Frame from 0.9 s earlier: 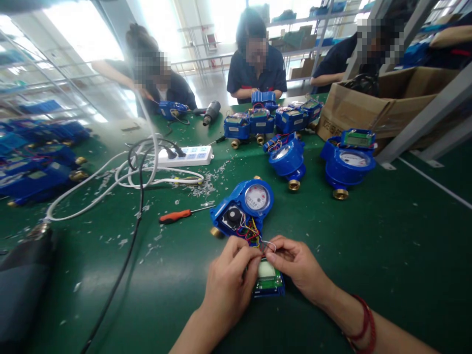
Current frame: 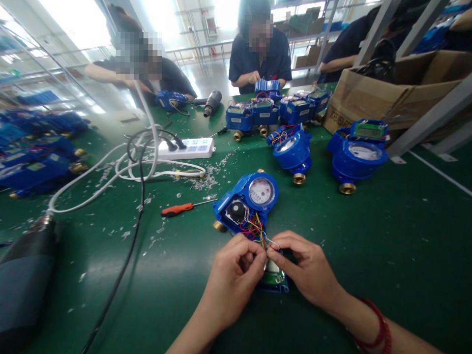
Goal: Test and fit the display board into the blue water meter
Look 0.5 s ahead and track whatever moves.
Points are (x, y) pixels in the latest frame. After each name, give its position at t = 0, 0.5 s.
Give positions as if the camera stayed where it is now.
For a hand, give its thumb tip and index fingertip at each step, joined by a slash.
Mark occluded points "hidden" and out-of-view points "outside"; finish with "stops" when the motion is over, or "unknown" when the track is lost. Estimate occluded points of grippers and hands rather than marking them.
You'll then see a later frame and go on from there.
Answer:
LCD display board in blue holder: (274, 274) (268, 267)
left hand: (264, 255)/(266, 265) (249, 249)/(256, 248)

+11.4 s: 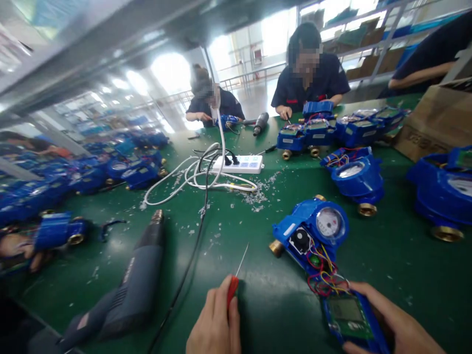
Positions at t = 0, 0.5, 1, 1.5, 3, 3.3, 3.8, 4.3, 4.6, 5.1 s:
LCD display board in blue holder: (351, 320) (343, 318) (339, 316) (346, 318) (340, 320) (339, 321) (339, 320) (341, 316) stops
orange-handled screwdriver: (233, 285) (231, 248) (237, 245) stops
left hand: (230, 292)/(231, 271) (254, 250)/(257, 247) (314, 301)/(310, 306) (313, 300)/(317, 310) (318, 293)/(322, 308) (316, 300)/(320, 307) (315, 302)/(320, 310) (307, 293)/(308, 302) (297, 279)/(294, 283) (323, 309)/(322, 319)
right hand: (348, 331)/(342, 284) (359, 352)/(341, 286) (338, 346)/(335, 288) (341, 334)/(340, 292) (334, 342)/(332, 292) (334, 341)/(332, 293) (333, 342)/(332, 292) (337, 339)/(337, 289) (340, 347)/(341, 288) (343, 353)/(341, 289)

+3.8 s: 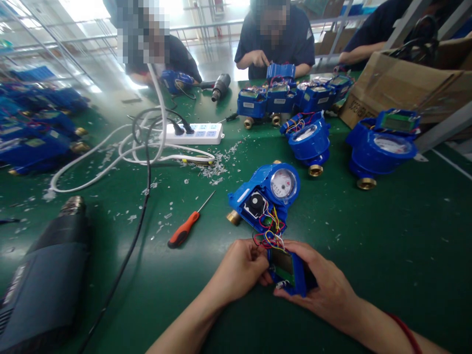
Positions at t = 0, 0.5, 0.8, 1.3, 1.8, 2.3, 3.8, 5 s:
orange-handled screwdriver: (190, 222) (190, 222) (190, 222) (190, 222) (190, 222) (190, 222) (250, 269) (167, 232)
left hand: (269, 260)/(273, 265) (262, 254)/(263, 262) (253, 243)/(250, 247) (275, 265)/(274, 272) (276, 262)/(274, 270) (240, 239)/(236, 259) (249, 274)/(255, 273) (153, 237)/(144, 228)
right hand: (281, 290)/(283, 248) (285, 288)/(288, 244) (287, 292)/(291, 243) (289, 297)/(291, 243) (290, 294)/(292, 242) (288, 284)/(289, 240) (297, 228)/(293, 228) (333, 220)/(334, 203)

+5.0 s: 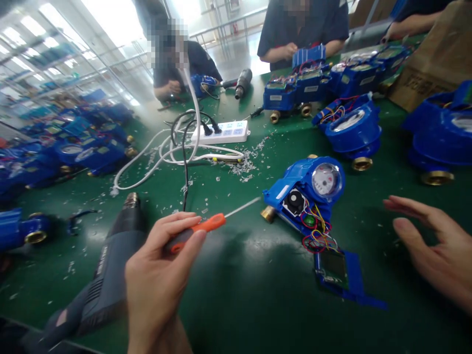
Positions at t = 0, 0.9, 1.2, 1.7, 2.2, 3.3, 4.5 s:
orange-handled screwdriver: (209, 225) (235, 245) (236, 243) (237, 241) (238, 240) (232, 230) (217, 231)
left hand: (203, 229)/(194, 221) (239, 239)/(228, 238) (240, 238)/(229, 236) (240, 235)/(230, 235) (239, 232)/(231, 235) (229, 223)/(220, 227) (224, 229)/(202, 219)
right hand: (390, 222)/(391, 201) (365, 241)/(355, 225) (365, 245)/(353, 228) (364, 246)/(352, 228) (363, 244)/(351, 229) (359, 247)/(348, 230) (373, 266)/(354, 232)

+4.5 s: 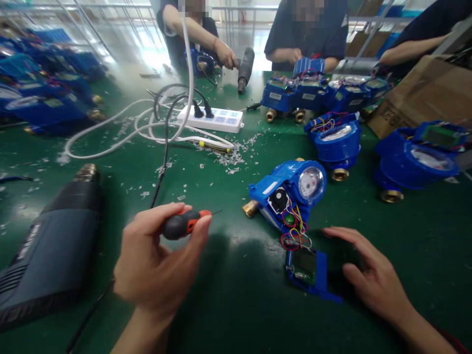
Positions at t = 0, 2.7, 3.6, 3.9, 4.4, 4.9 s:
LCD display board in blue holder: (308, 269) (308, 267) (312, 262) (315, 264) (297, 246) (282, 239)
orange-handled screwdriver: (195, 219) hidden (239, 297) (214, 241) (197, 221) (197, 221)
blue water meter with open compartment: (290, 193) (290, 193) (290, 193) (290, 193) (283, 182) (280, 177)
right hand: (338, 266)/(325, 234) (304, 270)/(300, 242) (310, 271)/(312, 239) (320, 274)/(310, 237) (285, 266)/(301, 223) (271, 255)/(289, 219)

